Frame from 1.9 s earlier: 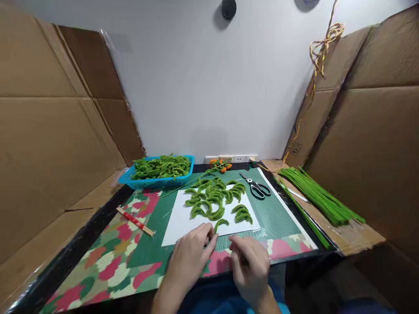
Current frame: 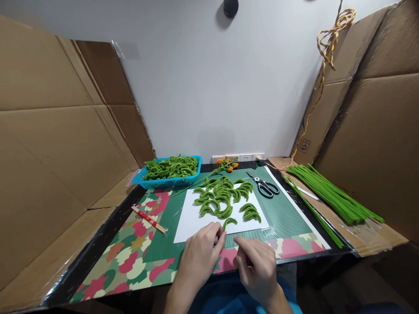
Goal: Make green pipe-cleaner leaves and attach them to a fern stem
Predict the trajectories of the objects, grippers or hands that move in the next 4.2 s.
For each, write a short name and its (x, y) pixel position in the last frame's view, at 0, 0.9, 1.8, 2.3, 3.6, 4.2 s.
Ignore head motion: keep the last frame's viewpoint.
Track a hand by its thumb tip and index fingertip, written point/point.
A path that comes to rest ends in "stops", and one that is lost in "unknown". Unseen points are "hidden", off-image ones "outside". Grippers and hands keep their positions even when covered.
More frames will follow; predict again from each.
long green pipe cleaner: (316, 214) (316, 214) (316, 214) (316, 214) (316, 214) (305, 202)
left hand: (221, 231)/(220, 241) (222, 232)/(220, 241) (221, 233)/(221, 242) (224, 235)/(224, 236) (224, 233)/(226, 219) (220, 230)/(224, 220)
right hand: (242, 247)/(233, 242) (242, 247)/(233, 239) (247, 259)/(237, 252) (245, 239)/(236, 236) (241, 243)/(232, 242) (313, 214)/(311, 207)

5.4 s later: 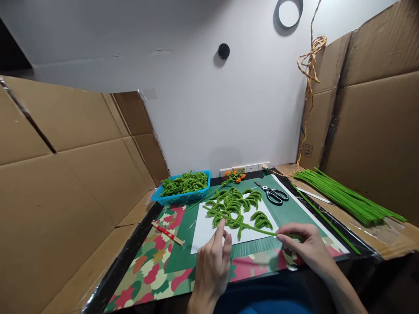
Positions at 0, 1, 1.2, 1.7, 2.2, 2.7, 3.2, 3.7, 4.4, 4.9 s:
long green pipe cleaner: (270, 234) (253, 268) (240, 275) (248, 251) (252, 252) (253, 254) (253, 252) (250, 253) stops
left hand: (226, 233)/(228, 220) (229, 236)/(232, 244) (232, 231)/(240, 244) (245, 243)/(255, 249) (248, 243)/(248, 262) (249, 244)/(246, 256) (251, 246)/(247, 259) (250, 245)/(247, 248) (250, 245)/(248, 262) (252, 246)/(250, 262)
right hand: (276, 233)/(277, 238) (285, 221)/(278, 226) (260, 228)/(254, 232) (263, 226)/(257, 233) (260, 233)/(257, 232) (261, 233)/(257, 232) (258, 235)/(252, 235) (255, 237)/(251, 246) (255, 236)/(261, 257) (254, 235)/(260, 255)

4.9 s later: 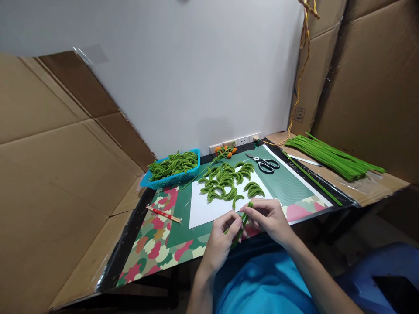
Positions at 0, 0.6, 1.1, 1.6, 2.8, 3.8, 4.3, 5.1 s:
long green pipe cleaner: (240, 226) (244, 218) (242, 221) (241, 215) (241, 235) (241, 231) (242, 224) (244, 221)
left hand: (244, 217)/(243, 231) (242, 215)/(239, 230) (243, 217)/(240, 229) (239, 211)/(238, 226) (240, 212)/(249, 222) (243, 217)/(243, 224) (245, 217)/(244, 221) (246, 219)/(246, 232)
right hand: (245, 208)/(252, 224) (243, 205)/(241, 214) (242, 206)/(245, 219) (240, 202)/(246, 218) (246, 210)/(241, 215) (247, 206)/(245, 216) (248, 208)/(248, 221) (247, 206)/(244, 216)

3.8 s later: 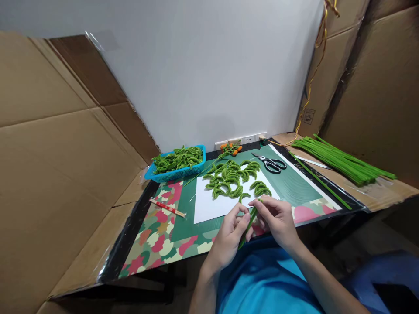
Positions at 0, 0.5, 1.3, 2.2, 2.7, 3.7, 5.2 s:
long green pipe cleaner: (248, 226) (249, 219) (251, 216) (251, 216) (252, 215) (258, 211) (259, 211)
left hand: (251, 212)/(250, 220) (253, 213)/(251, 217) (254, 215)/(252, 228) (251, 211)/(247, 231) (250, 212)/(247, 232) (247, 208)/(243, 228) (245, 209)/(242, 227)
right hand: (255, 202)/(252, 212) (257, 204)/(256, 217) (256, 201)/(251, 211) (258, 201)/(250, 207) (259, 201)/(250, 206) (277, 195)/(268, 198) (282, 193)/(273, 195)

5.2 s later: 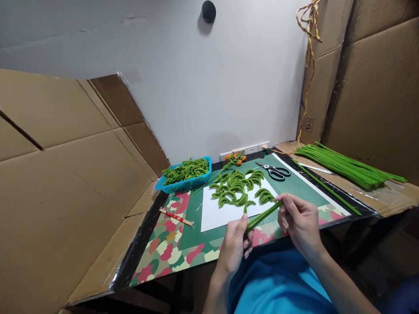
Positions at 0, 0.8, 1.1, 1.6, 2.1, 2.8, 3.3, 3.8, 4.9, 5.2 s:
long green pipe cleaner: (263, 215) (266, 214) (266, 214) (268, 211) (266, 211) (263, 208) (244, 209) (235, 230) (239, 230) (233, 229)
black-handled scissors: (273, 170) (273, 170) (273, 170) (273, 170) (273, 170) (273, 170) (273, 170) (273, 170) (271, 165) (269, 154)
left hand: (249, 213)/(249, 233) (253, 214)/(245, 233) (255, 215)/(247, 233) (252, 214)/(248, 234) (251, 213)/(248, 234) (246, 210)/(248, 227) (234, 205)/(235, 206) (224, 204)/(226, 209) (240, 206)/(240, 208) (231, 205)/(235, 212)
right hand: (284, 197)/(276, 200) (285, 196)/(277, 199) (285, 196)/(278, 199) (290, 191)/(282, 194) (285, 193)/(277, 197) (282, 194)/(275, 197) (264, 208)/(261, 212) (263, 190)/(269, 206) (272, 168)/(273, 161) (273, 162)/(270, 150)

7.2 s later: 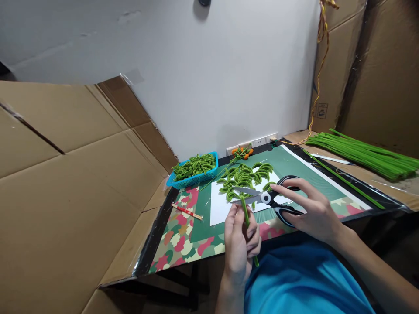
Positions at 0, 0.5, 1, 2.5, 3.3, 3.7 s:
long green pipe cleaner: (249, 230) (254, 235) (252, 235) hidden (255, 247) (254, 246)
black-handled scissors: (272, 200) (271, 204) (270, 206) (277, 207) stops
left hand: (245, 204)/(248, 210) (248, 205)/(246, 200) (252, 203)/(248, 204) (261, 205)/(261, 210) (262, 201)/(262, 208) (262, 201)/(261, 211)
right hand: (285, 201)/(272, 187) (280, 204)/(266, 192) (280, 206)/(268, 194) (285, 206)/(273, 196) stops

